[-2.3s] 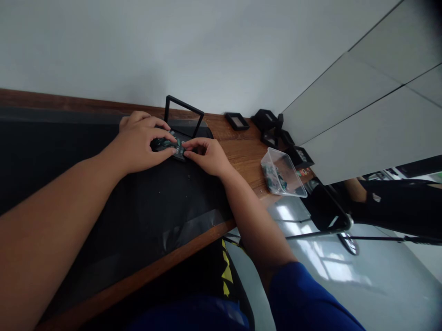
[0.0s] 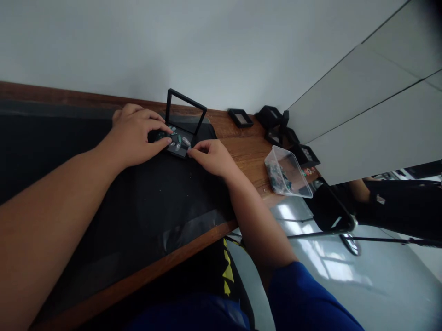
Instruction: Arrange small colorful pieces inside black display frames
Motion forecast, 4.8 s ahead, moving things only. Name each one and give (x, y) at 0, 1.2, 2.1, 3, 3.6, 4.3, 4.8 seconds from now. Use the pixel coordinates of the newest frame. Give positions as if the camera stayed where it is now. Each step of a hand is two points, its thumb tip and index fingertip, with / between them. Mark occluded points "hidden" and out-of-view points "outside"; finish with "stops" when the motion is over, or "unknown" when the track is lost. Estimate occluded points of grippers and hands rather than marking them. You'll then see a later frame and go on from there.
left hand: (171, 137)/(171, 136) (170, 137)/(169, 134) (161, 135)/(163, 131) (166, 137)/(166, 132) (168, 140)/(169, 136) stops
right hand: (185, 150)/(190, 159) (183, 151)/(185, 150) (178, 152)/(188, 154) (181, 148)/(189, 150) stops

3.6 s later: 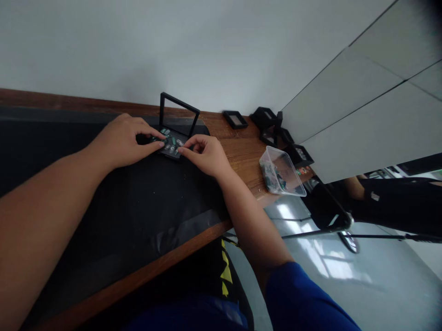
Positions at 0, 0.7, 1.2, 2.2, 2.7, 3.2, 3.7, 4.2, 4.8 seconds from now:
left hand: (162, 143)/(163, 139) (161, 143)/(163, 140) (162, 145)/(165, 142) (163, 147)/(163, 143) (161, 141)/(162, 141) (162, 146)/(163, 143) (158, 134)/(160, 131) (165, 135)/(161, 136) (169, 136)/(166, 135)
right hand: (174, 151)/(183, 151) (177, 147)/(183, 150) (177, 146)/(184, 150) (175, 145)/(184, 151) (175, 144)/(184, 151) (176, 143)/(185, 150) (187, 126)/(193, 133) (186, 125)/(192, 128) (190, 127)/(196, 126)

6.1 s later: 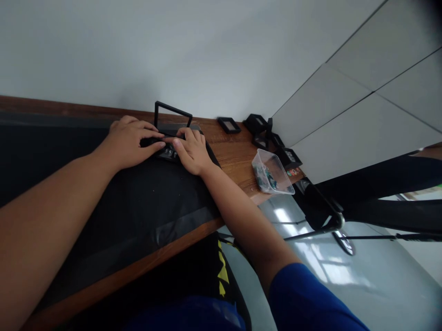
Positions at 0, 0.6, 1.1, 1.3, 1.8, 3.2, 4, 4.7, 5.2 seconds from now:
left hand: (165, 141)/(161, 138) (162, 140)/(161, 131) (163, 138)/(164, 139) (167, 140)/(168, 140) (168, 143)/(171, 142) (163, 132)/(164, 136) (157, 129)/(159, 133) (153, 134)/(146, 124) (156, 150)/(148, 126)
right hand: (169, 140)/(163, 141) (175, 134)/(170, 134) (171, 138)/(166, 137) (171, 138)/(163, 139) (173, 136)/(164, 142) (191, 129)/(176, 138) (175, 151)/(175, 142) (173, 142)/(193, 111) (171, 162)/(185, 112)

